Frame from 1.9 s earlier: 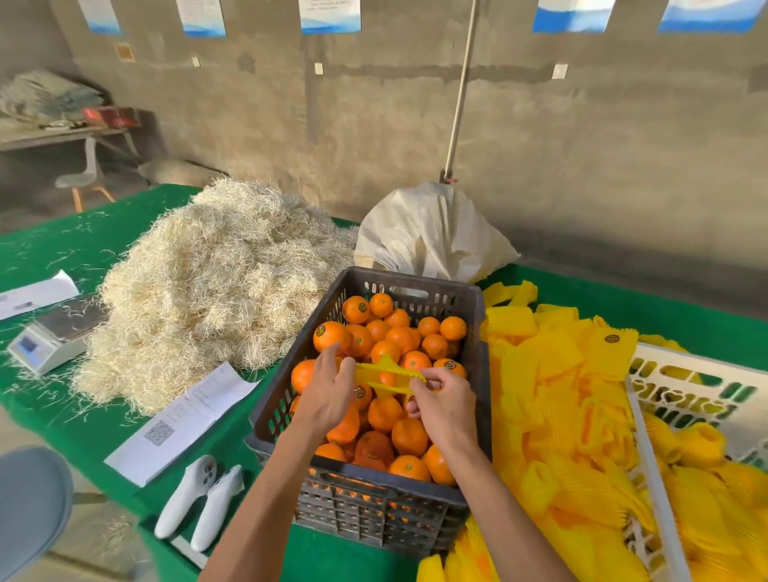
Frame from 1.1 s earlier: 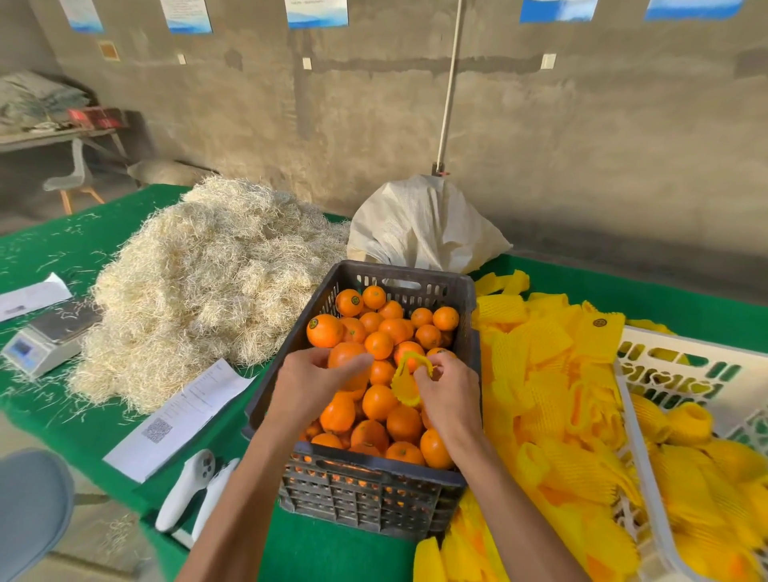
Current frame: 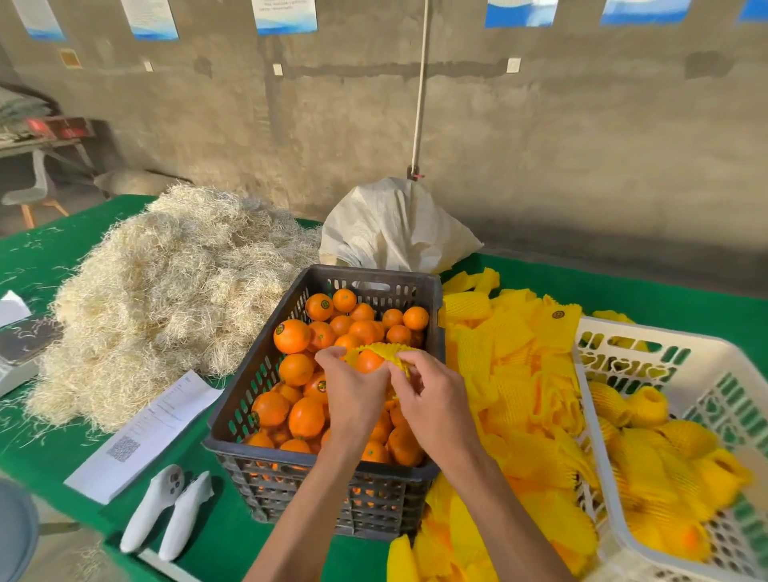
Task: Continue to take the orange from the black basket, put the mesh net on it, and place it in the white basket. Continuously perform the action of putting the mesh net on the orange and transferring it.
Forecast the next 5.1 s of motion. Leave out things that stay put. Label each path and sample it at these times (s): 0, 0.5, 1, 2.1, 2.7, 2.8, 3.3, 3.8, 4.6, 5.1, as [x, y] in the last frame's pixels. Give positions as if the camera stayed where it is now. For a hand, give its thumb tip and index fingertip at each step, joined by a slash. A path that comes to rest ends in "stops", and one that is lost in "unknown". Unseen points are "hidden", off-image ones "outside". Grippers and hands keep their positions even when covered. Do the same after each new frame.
orange: [370, 364] [542, 368] [672, 403] hidden hidden hidden hidden hidden hidden hidden
yellow foam mesh net: [382, 355] [545, 359] [674, 400] hidden hidden hidden hidden hidden hidden hidden
orange: hidden hidden hidden hidden hidden hidden hidden hidden [410, 365] [396, 379]
yellow foam mesh net: hidden hidden hidden hidden [440, 359] [421, 359] [423, 374] [435, 369] [434, 377] [413, 348]
left hand: [389, 358]/[351, 348] [541, 369]/[533, 370] [683, 398]/[642, 376] [462, 361]/[466, 369] [435, 352]/[444, 357] [408, 351]/[423, 356] [401, 379]/[407, 395] [411, 450]/[396, 429] [404, 353]/[412, 356] [417, 375]/[381, 379]
right hand: [394, 365]/[397, 354] [559, 371]/[568, 355] [730, 408]/[718, 415] [473, 441]/[477, 438] [450, 338]/[452, 327] [425, 347]/[433, 330] [443, 361]/[442, 348] [459, 358]/[460, 344] [418, 372]/[419, 355] [422, 353]/[424, 343]

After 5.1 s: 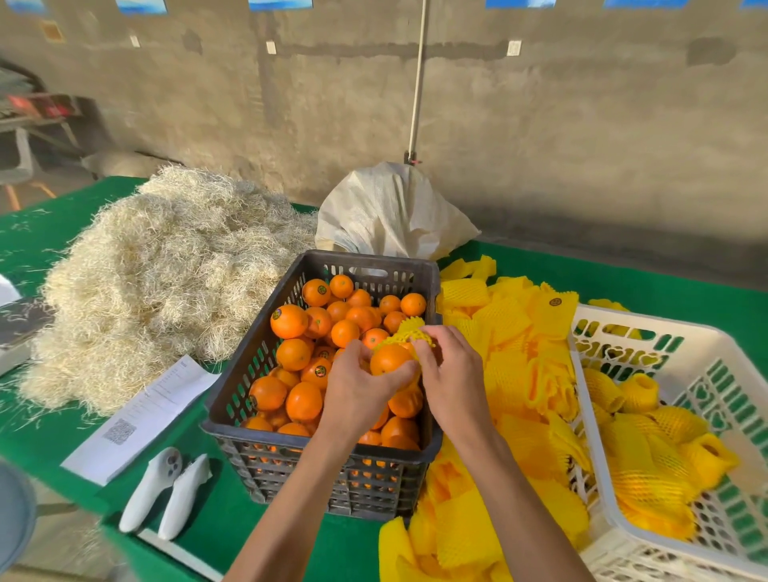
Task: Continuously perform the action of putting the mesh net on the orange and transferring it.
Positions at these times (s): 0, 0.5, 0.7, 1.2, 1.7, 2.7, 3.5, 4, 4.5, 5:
orange: [392, 365] [383, 346] [403, 348] [410, 335] [516, 349] hidden hidden hidden hidden hidden
yellow foam mesh net: [409, 334] [400, 328] [411, 328] [412, 330] [519, 342] hidden hidden hidden hidden hidden
orange: [406, 401] [406, 401] [406, 401] [406, 401] [406, 401] [406, 401] [406, 397] [402, 353] [418, 345] [405, 349]
yellow foam mesh net: hidden hidden hidden hidden hidden hidden [444, 345] [454, 331] [404, 370] [416, 334]
left hand: [414, 361]/[377, 365] [393, 334]/[392, 349] [416, 350]/[416, 347] [426, 351]/[394, 313] [510, 358]/[500, 320] [513, 345]/[514, 337] [404, 402]/[399, 387] [415, 351]/[389, 351] [409, 331]/[417, 331] [399, 339]/[404, 351]
right hand: [419, 339]/[421, 329] [412, 350]/[418, 330] [432, 351]/[436, 325] [431, 354]/[442, 326] [525, 345]/[542, 324] [497, 393]/[502, 376] [435, 341]/[458, 321] [452, 351]/[460, 330] [398, 364]/[425, 325] [427, 349]/[424, 351]

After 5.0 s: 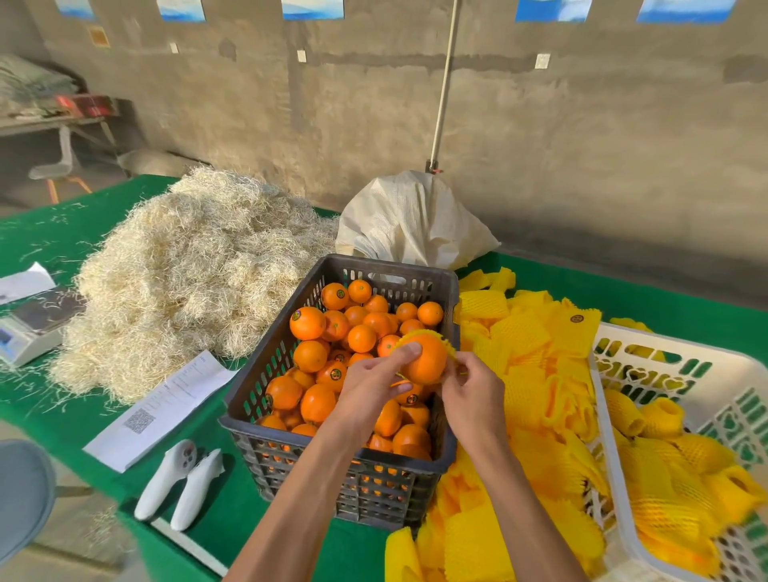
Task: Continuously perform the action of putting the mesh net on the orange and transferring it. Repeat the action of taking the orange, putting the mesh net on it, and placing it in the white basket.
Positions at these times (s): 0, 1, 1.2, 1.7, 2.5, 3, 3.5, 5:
orange: [422, 358] [495, 342] [558, 367] hidden hidden hidden hidden hidden
yellow foam mesh net: [434, 343] [495, 339] [553, 371] [694, 427] hidden hidden hidden hidden
orange: [386, 418] [386, 418] [386, 418] [386, 418] hidden hidden [419, 365] [463, 367]
yellow foam mesh net: hidden hidden hidden hidden hidden [457, 368] [451, 371] [467, 351]
left hand: [418, 347]/[422, 359] [481, 334]/[483, 334] [549, 355]/[518, 352] [683, 404]/[677, 392] [436, 352]/[441, 354] [395, 425]/[387, 394] [433, 363]/[412, 373] [481, 382]/[462, 336]
right hand: [444, 359]/[441, 360] [489, 367]/[514, 361] [541, 386]/[586, 361] [683, 438]/[704, 421] [477, 423]/[477, 394] [452, 365]/[452, 349] [466, 371]/[465, 362] [494, 358]/[486, 365]

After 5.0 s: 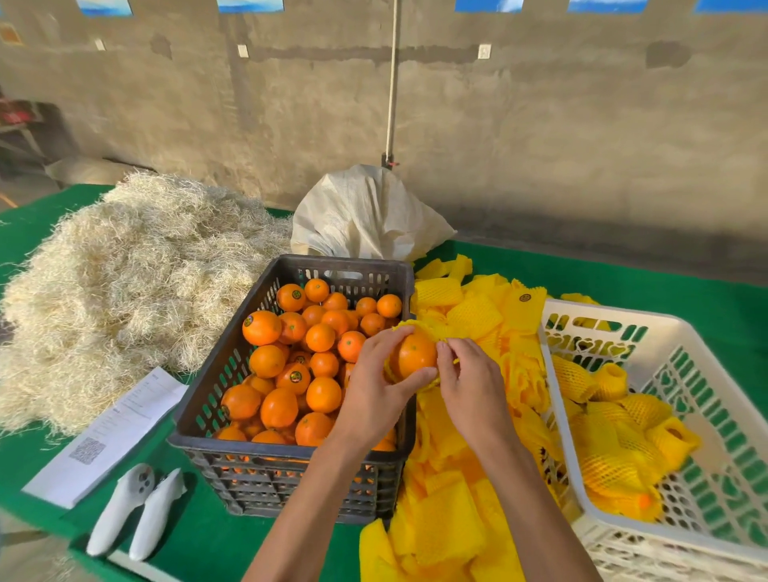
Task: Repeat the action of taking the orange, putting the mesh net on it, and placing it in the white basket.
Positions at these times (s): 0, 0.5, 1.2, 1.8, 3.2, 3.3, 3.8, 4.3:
orange: [414, 355] [458, 357] hidden hidden hidden hidden hidden hidden
yellow foam mesh net: [418, 340] [460, 349] hidden hidden hidden hidden hidden hidden
orange: [324, 394] [324, 394] [324, 394] [324, 394] [327, 395] [328, 394] [340, 377] [357, 353]
left hand: [432, 369]/[411, 325] [483, 365]/[443, 323] [620, 369]/[598, 363] [419, 335]/[421, 336] [326, 416]/[327, 370] [317, 412]/[324, 368] [330, 404]/[326, 360] [346, 339]/[354, 339]
right hand: [443, 344]/[438, 351] [495, 366]/[490, 361] [643, 405]/[645, 393] [441, 421]/[453, 395] [392, 351]/[392, 340] [392, 351]/[392, 340] [394, 354]/[396, 343] [392, 349]/[394, 346]

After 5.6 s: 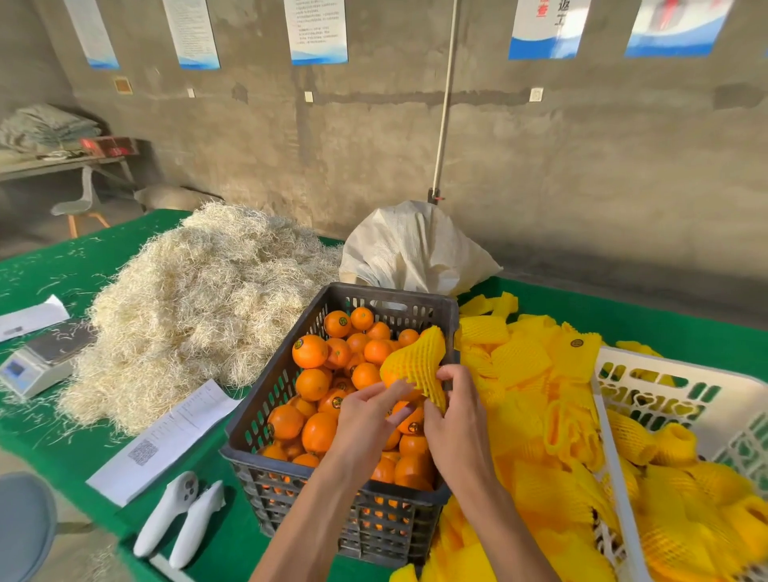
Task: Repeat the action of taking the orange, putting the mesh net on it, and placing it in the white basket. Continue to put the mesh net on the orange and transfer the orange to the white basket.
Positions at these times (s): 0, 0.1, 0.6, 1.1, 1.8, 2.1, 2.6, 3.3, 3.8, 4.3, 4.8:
orange: [407, 376] [410, 373] [443, 372] [507, 385] hidden hidden hidden hidden hidden hidden hidden
yellow foam mesh net: [415, 365] [419, 364] [452, 367] [515, 378] hidden hidden hidden hidden hidden hidden hidden
orange: [319, 433] [319, 433] [319, 433] [319, 433] [319, 433] [319, 433] [335, 421] [359, 403] [411, 393] [393, 383] [399, 380]
yellow foam mesh net: hidden hidden hidden hidden hidden hidden [478, 383] [411, 368] [412, 365] [421, 387] [406, 375]
left hand: [416, 385]/[411, 388] [426, 394]/[421, 385] [468, 384]/[448, 359] [528, 390]/[491, 360] [666, 450]/[674, 423] [550, 401]/[551, 387] [351, 422]/[343, 416] [379, 396]/[348, 404] [402, 367]/[411, 378] [385, 366]/[384, 377] [411, 379]/[384, 362]
right hand: [425, 399]/[435, 376] [430, 396]/[439, 371] [475, 389]/[479, 369] [541, 399]/[545, 381] [696, 453]/[697, 439] [550, 421]/[548, 403] [468, 391]/[471, 379] [411, 389]/[423, 352] [396, 408]/[406, 366] [404, 402]/[426, 349] [427, 392]/[427, 391]

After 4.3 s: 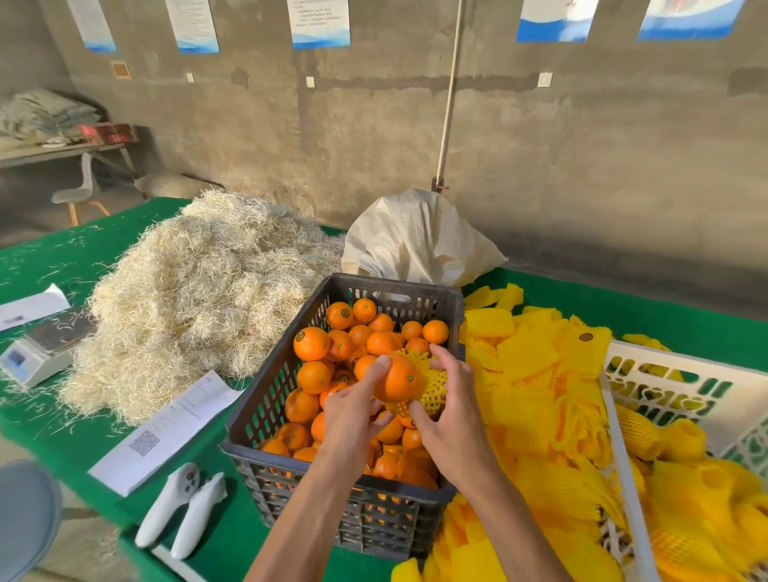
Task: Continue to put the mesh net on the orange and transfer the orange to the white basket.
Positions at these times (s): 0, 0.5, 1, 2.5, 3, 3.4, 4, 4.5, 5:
orange: [397, 378] [403, 375] [413, 365] [424, 379] [424, 389] [440, 390] [628, 405] hidden hidden
yellow foam mesh net: [426, 383] [410, 370] [414, 361] [428, 379] [426, 379] [441, 383] [633, 400] hidden hidden
left hand: [390, 361]/[388, 372] [416, 375]/[388, 356] [429, 367]/[384, 340] [436, 383]/[418, 363] [445, 403]/[418, 352] [449, 382]/[431, 350] [619, 409]/[597, 389] [597, 400]/[599, 395] [415, 376]/[419, 375]
right hand: [409, 398]/[432, 344] [432, 388]/[433, 387] [439, 375]/[452, 360] [460, 366]/[457, 359] [442, 385]/[453, 357] [466, 378]/[462, 357] [649, 431]/[660, 415] [615, 453]/[618, 433] [576, 473]/[569, 458]

